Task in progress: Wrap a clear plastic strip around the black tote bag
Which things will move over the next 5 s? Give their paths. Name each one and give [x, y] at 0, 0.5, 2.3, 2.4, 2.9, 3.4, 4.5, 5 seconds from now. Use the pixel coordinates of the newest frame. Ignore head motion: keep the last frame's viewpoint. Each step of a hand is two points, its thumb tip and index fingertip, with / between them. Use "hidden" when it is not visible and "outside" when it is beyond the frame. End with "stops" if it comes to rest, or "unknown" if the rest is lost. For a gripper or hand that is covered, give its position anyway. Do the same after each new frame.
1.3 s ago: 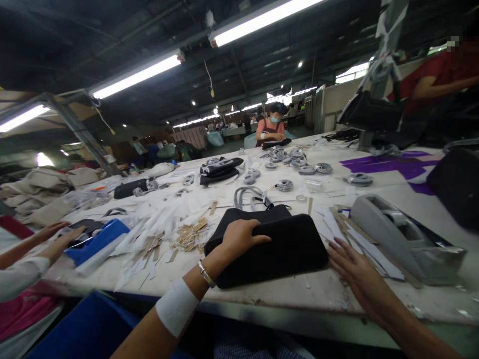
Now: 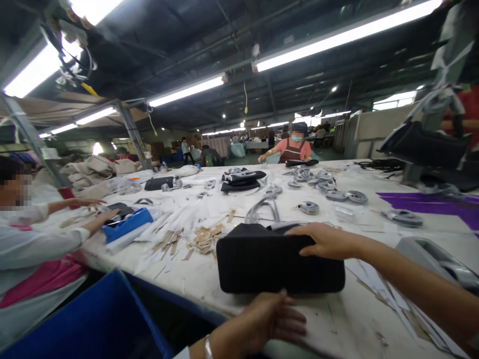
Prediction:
black tote bag: [278, 259] [285, 265] [286, 272] [283, 271] [275, 261] [276, 254] [277, 250] [284, 253]
clear plastic strip: hidden hidden hidden hidden hidden hidden [192, 182] [276, 179]
left hand: [284, 285]/[294, 298] [234, 261]/[225, 244] [274, 280]/[271, 259] [273, 280]/[271, 258] [270, 275]/[268, 255] [263, 271]/[267, 264] [178, 200]/[175, 199] [247, 214]/[248, 220]
right hand: [303, 252]/[285, 238] [328, 261]/[327, 238] [310, 253]/[304, 236] [295, 255]/[290, 233] [239, 222]/[237, 220] [238, 230]/[237, 231] [238, 228]/[234, 228] [250, 212]/[244, 208]

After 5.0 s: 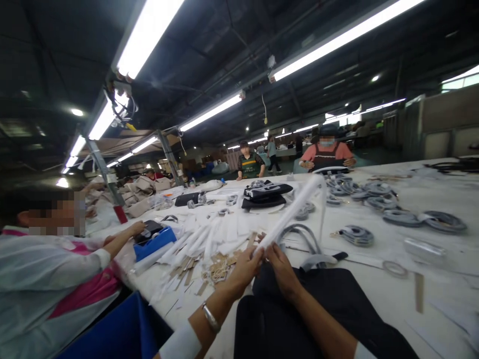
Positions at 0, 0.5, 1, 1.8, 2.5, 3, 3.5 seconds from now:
black tote bag: [318, 314] [319, 351] [325, 357] outside outside outside [325, 358]
clear plastic strip: [299, 201] [287, 163] [316, 305] hidden hidden [172, 357] [172, 357]
left hand: [263, 246]/[267, 252] [298, 310]/[292, 301] [305, 326]/[292, 309] [239, 303]/[242, 305] [242, 325]/[250, 295] [247, 316]/[245, 292] [249, 324]/[241, 296]
right hand: [267, 245]/[260, 237] [316, 215]/[305, 214] [353, 315]/[339, 305] [360, 353]/[342, 349] [355, 344]/[353, 349] outside/[400, 356] unknown

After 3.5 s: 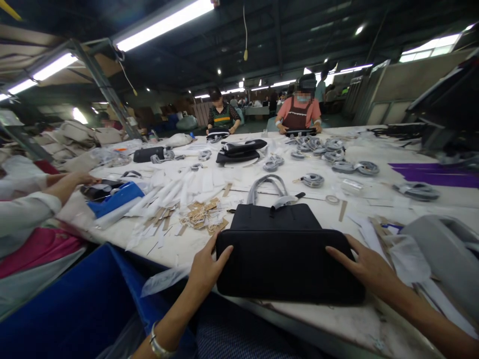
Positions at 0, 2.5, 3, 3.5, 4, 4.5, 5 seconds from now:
black tote bag: [286, 254] [331, 198] [277, 226] [278, 240] [278, 250] stops
clear plastic strip: [166, 280] outside [149, 258] [190, 271] [190, 262] [200, 242] [191, 236]
left hand: [230, 246]/[222, 230] [281, 197]/[274, 177] [266, 218]/[276, 208] [282, 249]/[287, 242] [202, 265]/[201, 259] [214, 235]/[210, 236] [197, 234]/[194, 233]

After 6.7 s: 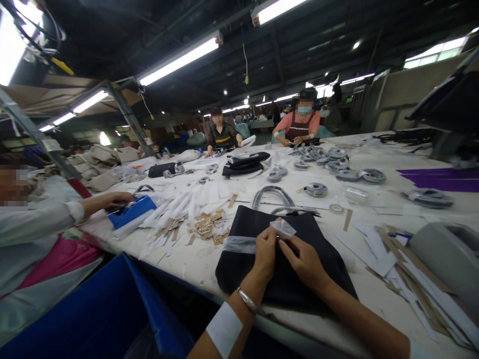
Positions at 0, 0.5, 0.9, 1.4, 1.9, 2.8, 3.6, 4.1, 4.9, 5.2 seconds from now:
clear plastic strip: [258, 240] [264, 244] [274, 249] stops
left hand: [278, 227]/[285, 226] [294, 245]/[289, 223] [309, 273]/[318, 254] [311, 277]/[319, 256] [310, 277]/[315, 255] stops
right hand: [282, 243]/[274, 237] [307, 229]/[306, 241] [342, 250]/[346, 267] [352, 255]/[351, 252] [350, 265]/[341, 254] [365, 268]/[365, 260] [387, 246]/[381, 232] [363, 263]/[360, 253] [430, 227]/[423, 236] [390, 244]/[379, 242]

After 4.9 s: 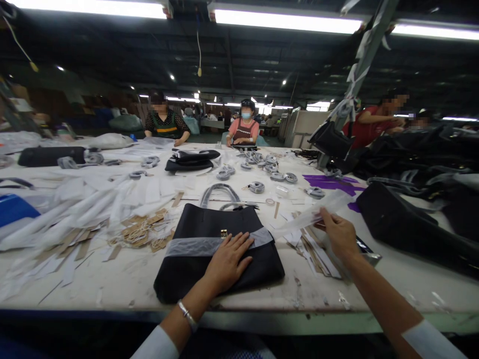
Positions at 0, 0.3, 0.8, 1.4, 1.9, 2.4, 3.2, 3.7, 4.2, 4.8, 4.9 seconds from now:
left hand: [251, 259]/[255, 239] [252, 259]/[256, 240] [252, 259]/[257, 242] [252, 260]/[256, 242] [240, 256]/[249, 244] [231, 229]/[222, 218] [217, 238]/[213, 229] stops
right hand: [318, 209]/[315, 215] [300, 222]/[294, 223] [269, 229]/[272, 224] [276, 214]/[266, 209] [248, 231]/[243, 219] [236, 241]/[229, 227] [228, 270]/[217, 255] [254, 259]/[255, 239] [265, 252]/[260, 244] [242, 280]/[244, 250] [245, 273]/[247, 245]

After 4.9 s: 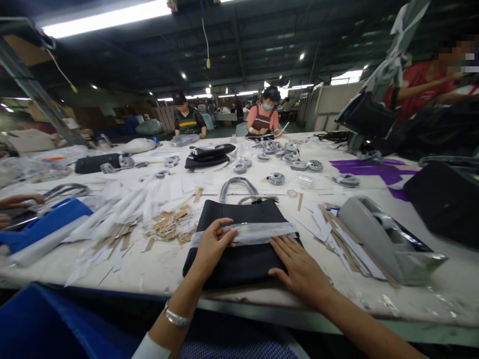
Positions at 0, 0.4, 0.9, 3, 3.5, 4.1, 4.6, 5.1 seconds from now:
clear plastic strip: [249, 234] [245, 235] [245, 237] [237, 237] [237, 238] [236, 238] [229, 239] [228, 238]
left hand: [237, 230]/[232, 222] [232, 237]/[230, 227] [230, 238]/[228, 226] [259, 260]/[252, 238] stops
right hand: [269, 269]/[270, 240] [276, 260]/[277, 236] [280, 252]/[271, 243] unknown

